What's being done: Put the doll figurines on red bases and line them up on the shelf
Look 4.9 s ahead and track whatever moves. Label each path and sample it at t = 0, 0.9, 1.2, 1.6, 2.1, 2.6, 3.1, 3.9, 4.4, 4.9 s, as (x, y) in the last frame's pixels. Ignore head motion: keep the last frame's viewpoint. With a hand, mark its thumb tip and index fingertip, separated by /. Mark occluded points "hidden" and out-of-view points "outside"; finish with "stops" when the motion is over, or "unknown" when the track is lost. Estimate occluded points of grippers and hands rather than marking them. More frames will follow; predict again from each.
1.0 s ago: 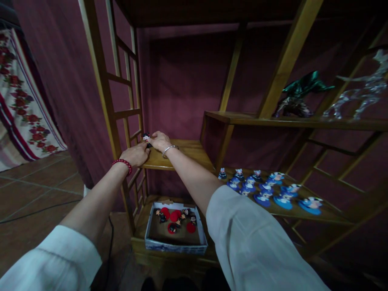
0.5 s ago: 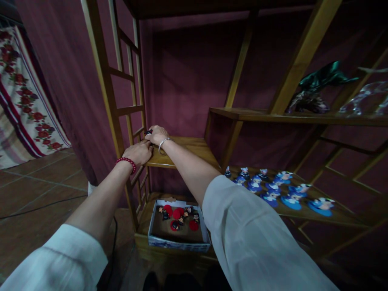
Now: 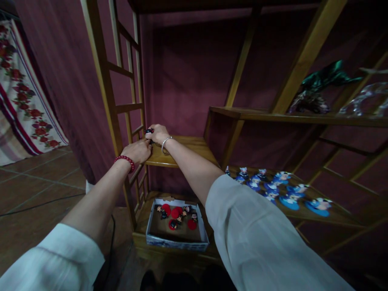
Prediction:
left hand: (152, 145)/(151, 141) (151, 145)/(150, 143) (149, 145)/(149, 143) (145, 149)/(147, 147) (153, 168)/(155, 156) (165, 187)/(158, 167) (173, 218)/(172, 208) (171, 234)/(170, 226) unknown
right hand: (147, 136)/(148, 132) (147, 136)/(151, 130) (150, 137)/(156, 130) (154, 143)/(156, 136) (157, 162)/(150, 157) (166, 191)/(155, 177) (173, 214)/(165, 208) (177, 231)/(173, 228) (176, 234)/(173, 226) (175, 231)/(172, 224)

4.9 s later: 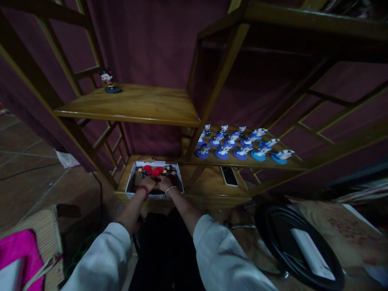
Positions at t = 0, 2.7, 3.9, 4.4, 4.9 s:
left hand: (152, 182)/(155, 182) (144, 184)/(143, 183) (143, 184)/(143, 184) (146, 180)/(148, 176) (150, 179)/(149, 175)
right hand: (155, 186)/(153, 181) (158, 184)/(156, 183) (149, 181)/(149, 176) (157, 172)/(156, 171) (160, 171)/(157, 169)

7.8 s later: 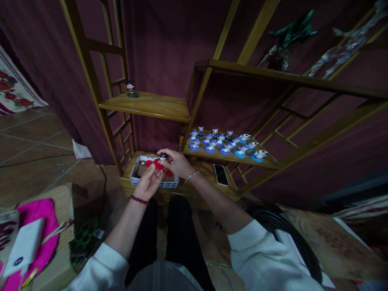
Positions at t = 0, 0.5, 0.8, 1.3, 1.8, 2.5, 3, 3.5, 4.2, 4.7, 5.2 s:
right hand: (163, 162)/(157, 154) (162, 163)/(154, 155) (161, 164)/(152, 156) (160, 165)/(151, 158) (160, 166)/(151, 157) (160, 166)/(152, 157) (159, 165)/(150, 155) (156, 164)/(150, 151) (158, 166)/(152, 154) (157, 163)/(151, 147) (158, 161)/(155, 148)

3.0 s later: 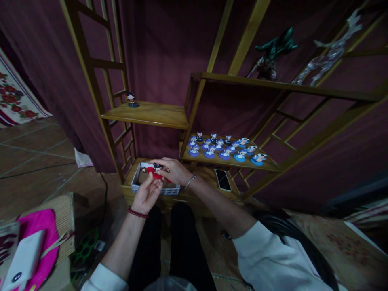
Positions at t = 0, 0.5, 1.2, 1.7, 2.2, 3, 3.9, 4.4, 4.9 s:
doll figurine in red with black hair buns: (158, 168) (157, 166) (158, 168) (157, 164) (157, 162) (158, 160) (157, 160) (154, 158) (149, 154)
round red base: (157, 175) (156, 175) (157, 177) (155, 173) (157, 171) (157, 169) (158, 169) (154, 167) (151, 161)
left hand: (153, 174)/(156, 171) (152, 172)/(156, 168) (154, 174)/(154, 170) (152, 170)/(154, 167) (153, 169)/(155, 165) (153, 168)/(154, 165) (154, 168)/(156, 165) (151, 165)/(153, 161) (148, 161)/(148, 157)
right hand: (159, 172)/(150, 163) (157, 171)/(151, 159) (159, 173)/(153, 162) (157, 170)/(152, 155) (158, 168)/(156, 155) (157, 166)/(156, 162) (157, 167)/(158, 163) (155, 167)/(154, 159) (151, 165)/(152, 153)

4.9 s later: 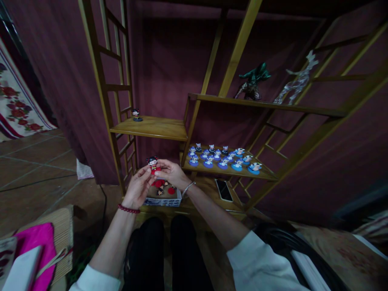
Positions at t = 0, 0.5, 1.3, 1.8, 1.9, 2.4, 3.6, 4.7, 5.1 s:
doll figurine in red with black hair buns: (153, 163) (152, 160) (151, 152) (149, 143) (149, 141) (150, 135) (153, 141) (151, 127) (153, 120)
round red base: (154, 171) (153, 168) (152, 160) (150, 151) (150, 149) (151, 143) (152, 150) (150, 135) (152, 128)
left hand: (152, 170)/(151, 167) (153, 168)/(151, 163) (152, 162)/(149, 156) (149, 152)/(145, 148) (149, 150)/(145, 146) (151, 146)/(147, 141) (155, 151)/(152, 143) (153, 138)/(149, 131) (154, 130)/(149, 126)
right hand: (155, 174)/(155, 163) (153, 172)/(155, 160) (152, 165)/(153, 153) (149, 156)/(150, 143) (149, 154)/(150, 141) (150, 147)/(152, 138) (151, 148)/(150, 143) (152, 139)/(152, 133) (152, 132)/(153, 128)

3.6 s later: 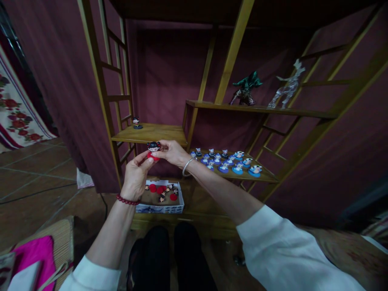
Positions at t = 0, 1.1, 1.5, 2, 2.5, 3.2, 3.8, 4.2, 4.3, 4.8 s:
doll figurine in red with black hair buns: (154, 148) (152, 135) (153, 128) (154, 126) (150, 124) stops
round red base: (153, 157) (151, 143) (153, 136) (154, 131) (150, 131) stops
left hand: (156, 158)/(153, 151) (154, 145)/(150, 139) (155, 138)/(150, 134) (155, 133)/(152, 129) (147, 135)/(149, 129) (147, 135)/(151, 131) (151, 131)/(151, 131) stops
right hand: (152, 155)/(151, 150) (153, 147)/(152, 141) (153, 140)/(153, 135) (152, 135)/(154, 132) (149, 133)/(151, 130) (149, 128)/(151, 126) stops

